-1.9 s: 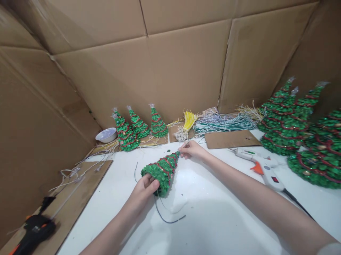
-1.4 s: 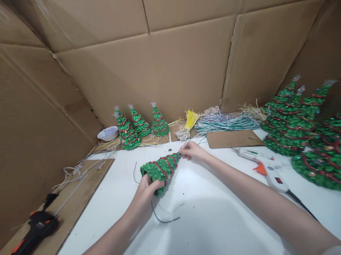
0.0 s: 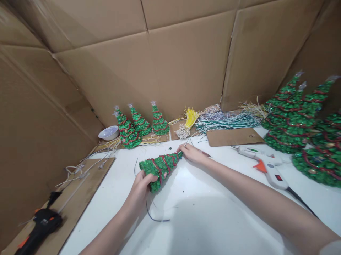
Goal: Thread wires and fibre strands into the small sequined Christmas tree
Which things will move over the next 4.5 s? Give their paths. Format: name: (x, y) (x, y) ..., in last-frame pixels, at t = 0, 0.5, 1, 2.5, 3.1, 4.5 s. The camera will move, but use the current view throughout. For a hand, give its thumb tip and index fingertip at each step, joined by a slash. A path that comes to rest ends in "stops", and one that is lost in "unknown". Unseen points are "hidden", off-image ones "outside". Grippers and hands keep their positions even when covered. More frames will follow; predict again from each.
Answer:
left hand: (158, 176)/(156, 172) (158, 177)/(159, 172) (159, 177)/(160, 173) (154, 181)/(160, 170) (160, 188)/(160, 166) (146, 180)/(151, 176)
right hand: (179, 147)/(177, 153) (178, 144)/(183, 146) (182, 141)/(181, 144) (182, 137)/(182, 145) (181, 141)/(179, 146) (182, 144)/(182, 142)

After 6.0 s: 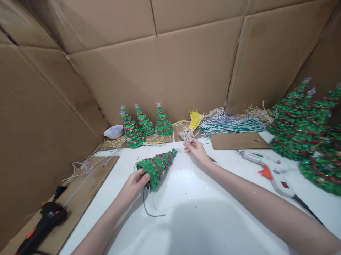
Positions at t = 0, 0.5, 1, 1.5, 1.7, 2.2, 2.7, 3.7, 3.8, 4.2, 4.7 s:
thin pale green wire: (191, 141) (191, 143) (190, 143) (190, 144) (189, 144) (189, 148) (193, 152) (192, 161) stops
left hand: (151, 173)/(157, 172) (152, 173)/(159, 169) (150, 175)/(157, 173) (144, 168)/(155, 170) (146, 171)/(153, 170) (149, 176)/(152, 171) (149, 175)/(150, 167) (141, 175)/(146, 174) (140, 175)/(145, 174) (140, 175)/(145, 173) (139, 175)/(145, 171)
right hand: (185, 143)/(187, 143) (183, 144)/(184, 148) (182, 149)/(183, 150) (181, 151)/(182, 153) (180, 152)/(181, 152) (179, 157)/(181, 158) (179, 161)/(182, 163) (178, 162)/(178, 164) (178, 161)/(178, 163) (176, 163)/(178, 164) (175, 164)/(181, 166)

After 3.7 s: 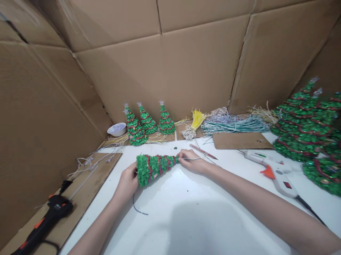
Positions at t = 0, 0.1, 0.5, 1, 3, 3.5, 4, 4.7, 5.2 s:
thin pale green wire: (194, 159) (194, 159) (193, 158) (193, 158) (197, 154) (197, 152) (195, 153) (196, 149) (191, 158)
right hand: (180, 160)/(180, 162) (180, 159)/(180, 161) (178, 161)/(180, 162) (177, 162)/(183, 164) (176, 160)/(182, 162) (177, 155)/(183, 163) (180, 159)/(185, 163) (181, 150)/(187, 162) (177, 156)/(181, 164)

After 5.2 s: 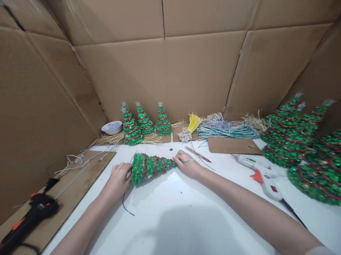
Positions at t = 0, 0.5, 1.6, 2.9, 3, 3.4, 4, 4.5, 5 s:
thin pale green wire: (186, 161) (188, 156) (125, 172) (122, 167) (122, 166) (123, 165) (121, 164) (121, 164) (118, 166)
left hand: (131, 174)/(136, 174) (132, 170)/(134, 172) (127, 166)/(124, 172) (120, 166)/(115, 171) (120, 165)/(115, 171) (118, 164)/(115, 168) (115, 163)/(113, 166) (114, 162)/(111, 169) (110, 164)/(108, 169)

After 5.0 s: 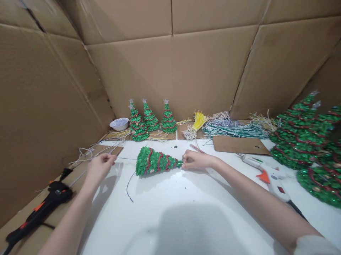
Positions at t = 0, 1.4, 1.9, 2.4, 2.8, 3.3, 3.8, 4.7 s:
small green sequined Christmas tree: (155, 161) (163, 162) (161, 162) (160, 162) (162, 163) stops
thin pale green wire: (126, 159) (141, 166) (138, 166) (136, 172) (150, 169) (152, 166) (149, 165) (146, 169)
left hand: (118, 157)/(116, 161) (137, 167)/(141, 170) (132, 166)/(134, 171) (132, 173)/(132, 180) (146, 175)/(152, 168) (147, 171)/(150, 172) (145, 174)/(149, 178) (138, 170)/(142, 176)
right hand: (182, 168)/(187, 168) (187, 161)/(189, 164) (183, 163)/(190, 165) (181, 162)/(189, 166) (184, 161)/(192, 162) stops

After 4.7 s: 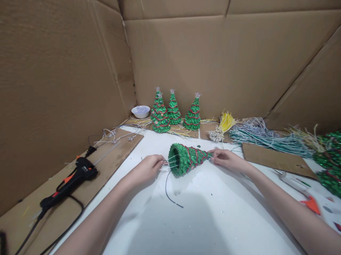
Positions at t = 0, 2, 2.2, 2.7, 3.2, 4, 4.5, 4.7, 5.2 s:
thin pale green wire: (170, 161) (163, 150) (163, 150) (163, 154) (162, 152) (160, 144) (161, 142) (163, 147) (165, 143)
right hand: (211, 159)/(217, 164) (218, 152)/(218, 153) (217, 152)/(216, 154) (217, 150)/(214, 153) (214, 152)/(213, 153) stops

